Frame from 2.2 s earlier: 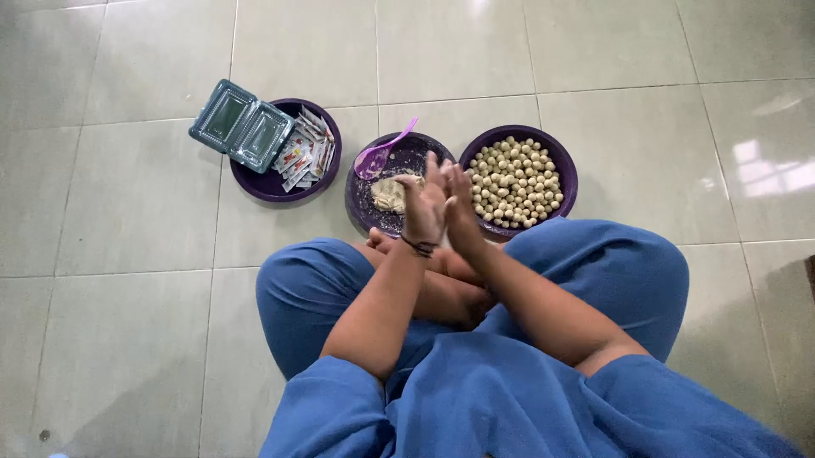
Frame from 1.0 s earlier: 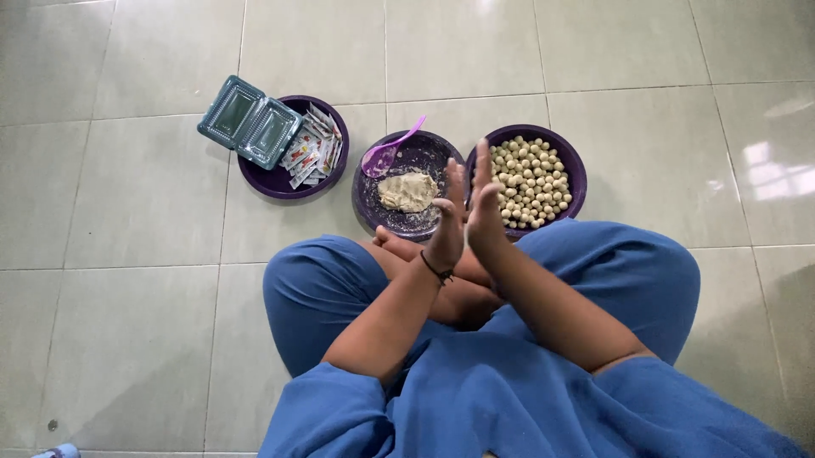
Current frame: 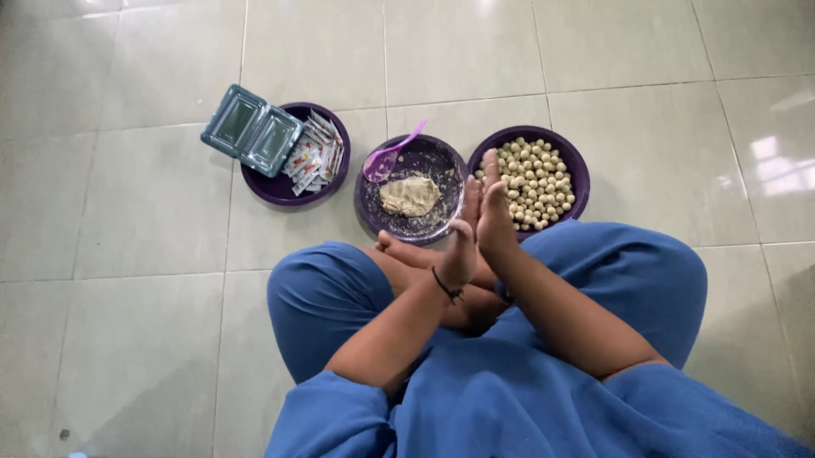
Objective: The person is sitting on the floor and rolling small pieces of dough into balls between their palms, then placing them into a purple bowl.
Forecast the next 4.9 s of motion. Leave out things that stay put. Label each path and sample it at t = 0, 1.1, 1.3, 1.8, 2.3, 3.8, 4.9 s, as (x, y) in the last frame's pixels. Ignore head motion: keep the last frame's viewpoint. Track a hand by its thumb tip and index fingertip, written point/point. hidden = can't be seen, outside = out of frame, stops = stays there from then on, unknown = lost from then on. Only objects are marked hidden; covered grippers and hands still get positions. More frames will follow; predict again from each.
left hand: (477, 207)/(483, 159) (450, 217)/(463, 173) (418, 204)/(443, 159) (449, 197)/(453, 156) (412, 191)/(439, 150) (414, 191)/(443, 151) (431, 201)/(455, 169)
right hand: (511, 183)/(504, 159) (498, 196)/(487, 162) (479, 212)/(471, 176) (476, 210)/(473, 174) (466, 206)/(462, 169) (475, 196)/(471, 160) (488, 186)/(482, 152)

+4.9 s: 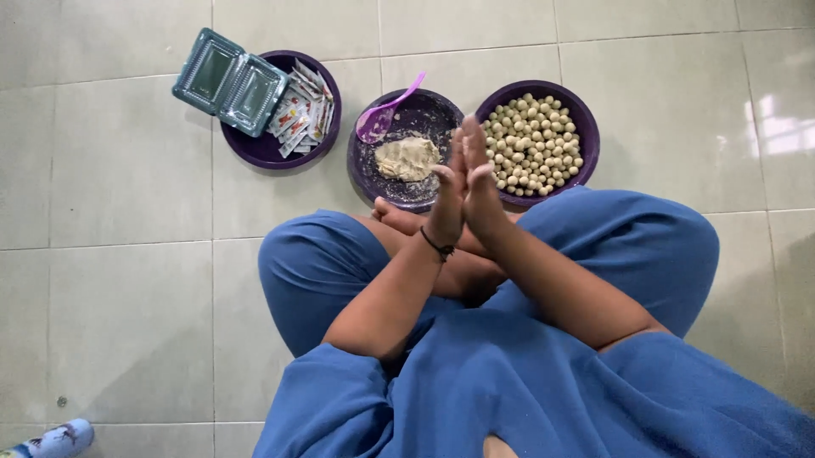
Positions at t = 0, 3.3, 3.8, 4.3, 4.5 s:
left hand: (435, 171)/(461, 133) (458, 177)/(474, 144) (472, 169)/(480, 139) (455, 182)/(471, 136) (431, 171)/(459, 119)
right hand: (499, 154)/(491, 115) (509, 153)/(500, 115) (520, 152)/(505, 103) (507, 154)/(493, 116) (500, 143)/(483, 128)

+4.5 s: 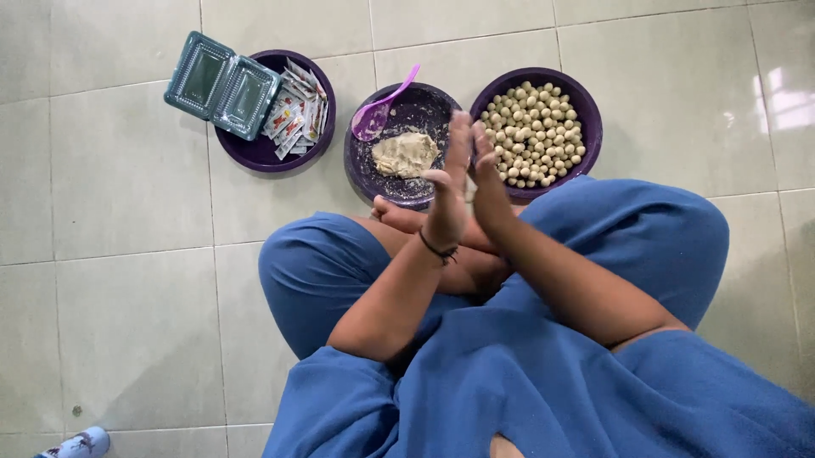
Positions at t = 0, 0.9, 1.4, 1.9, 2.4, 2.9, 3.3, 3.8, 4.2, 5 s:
left hand: (427, 168)/(453, 112) (434, 189)/(466, 133) (459, 145)/(482, 94) (456, 159)/(469, 129) (497, 170)/(464, 126) (480, 166)/(463, 119) (453, 160)/(460, 110) (454, 169)/(468, 115) (451, 157)/(472, 112) (467, 161)/(479, 114)
right hand: (497, 136)/(479, 120) (498, 143)/(482, 103) (524, 120)/(502, 76) (509, 143)/(491, 108) (523, 128)/(496, 87) (508, 128)/(499, 83) (514, 140)/(497, 87) (513, 135)/(496, 84) (517, 131)/(498, 79) (488, 145)/(472, 112)

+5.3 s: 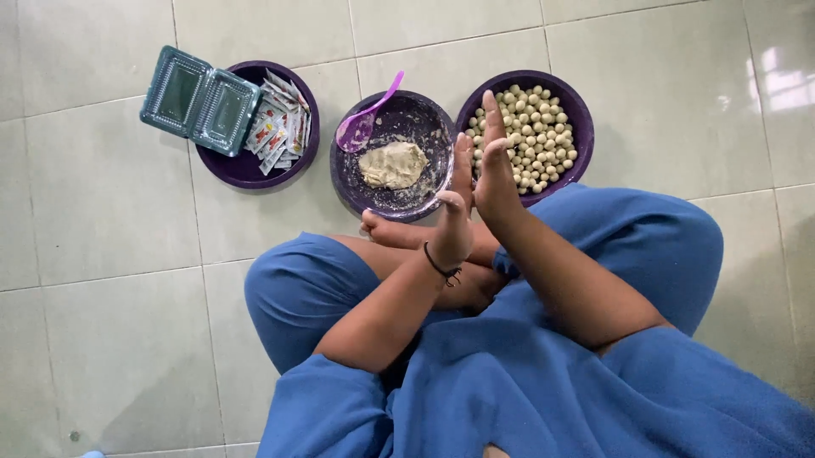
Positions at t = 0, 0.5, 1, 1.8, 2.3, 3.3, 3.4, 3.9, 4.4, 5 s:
left hand: (436, 198)/(456, 138) (454, 196)/(461, 139) (441, 192)/(459, 138) (444, 189)/(455, 133) (464, 204)/(446, 137) (457, 201)/(432, 132) (447, 198)/(438, 135) (432, 189)/(442, 134) (428, 183)/(443, 132) (439, 177)/(453, 128)
right hand: (502, 154)/(485, 100) (488, 155)/(485, 107) (454, 185)/(487, 112) (466, 200)/(449, 146) (453, 192)/(449, 137) (479, 198)/(455, 138) (485, 187)/(467, 120) (478, 194)/(458, 126) (467, 184)/(460, 116) (456, 190)/(450, 140)

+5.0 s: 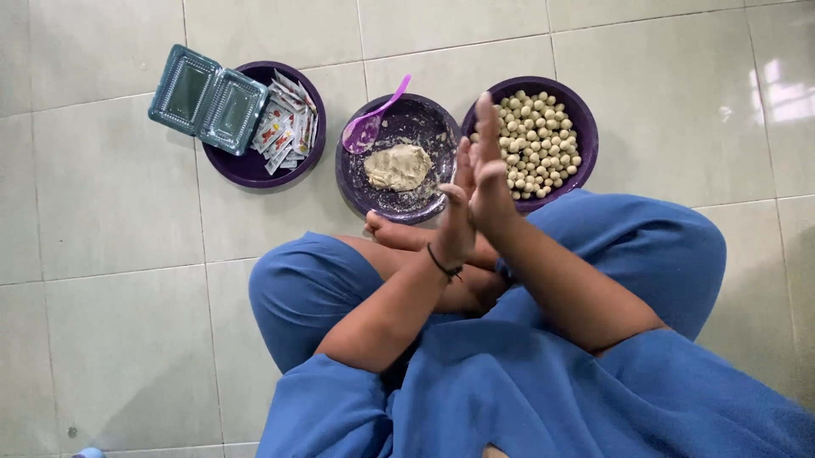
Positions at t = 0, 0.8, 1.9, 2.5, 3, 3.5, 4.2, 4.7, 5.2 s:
left hand: (448, 179)/(461, 132) (440, 185)/(461, 133) (436, 183)/(445, 131) (461, 186)/(471, 147) (447, 186)/(455, 142) (464, 186)/(467, 149) (436, 185)/(446, 125) (446, 188)/(438, 129) (466, 193)/(466, 140)
right hand: (463, 193)/(457, 144) (503, 166)/(489, 113) (486, 189)/(461, 129) (468, 170)/(485, 110) (502, 163)/(491, 106) (503, 157)/(493, 104) (491, 179)/(479, 134) (477, 193)/(465, 146) (484, 195)/(466, 145)

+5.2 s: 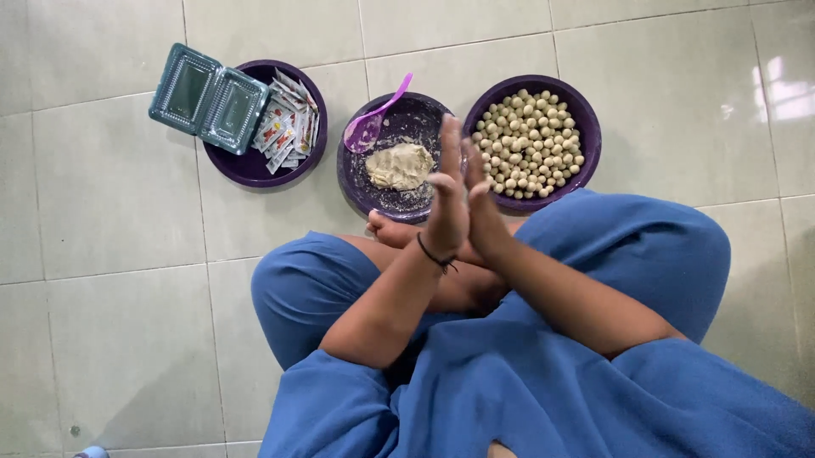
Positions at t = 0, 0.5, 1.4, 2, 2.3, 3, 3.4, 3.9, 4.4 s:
small piece of dough: hidden hidden hidden (458, 199) (483, 202) (472, 199) (466, 197) (470, 200) (463, 195)
left hand: (470, 189)/(471, 135) (477, 209)/(463, 142) (469, 181)/(473, 134) (410, 183)/(457, 131) (444, 193)/(469, 137) (435, 186)/(455, 132) (438, 176)/(451, 123) (440, 189)/(464, 129) (429, 183)/(449, 125)
right hand: (489, 191)/(470, 141) (472, 203)/(469, 140) (473, 179)/(498, 118) (477, 200)/(464, 142) (510, 158)/(505, 98) (481, 203)/(462, 144) (485, 180)/(479, 126) (490, 183)/(482, 137) (482, 179)/(472, 135)

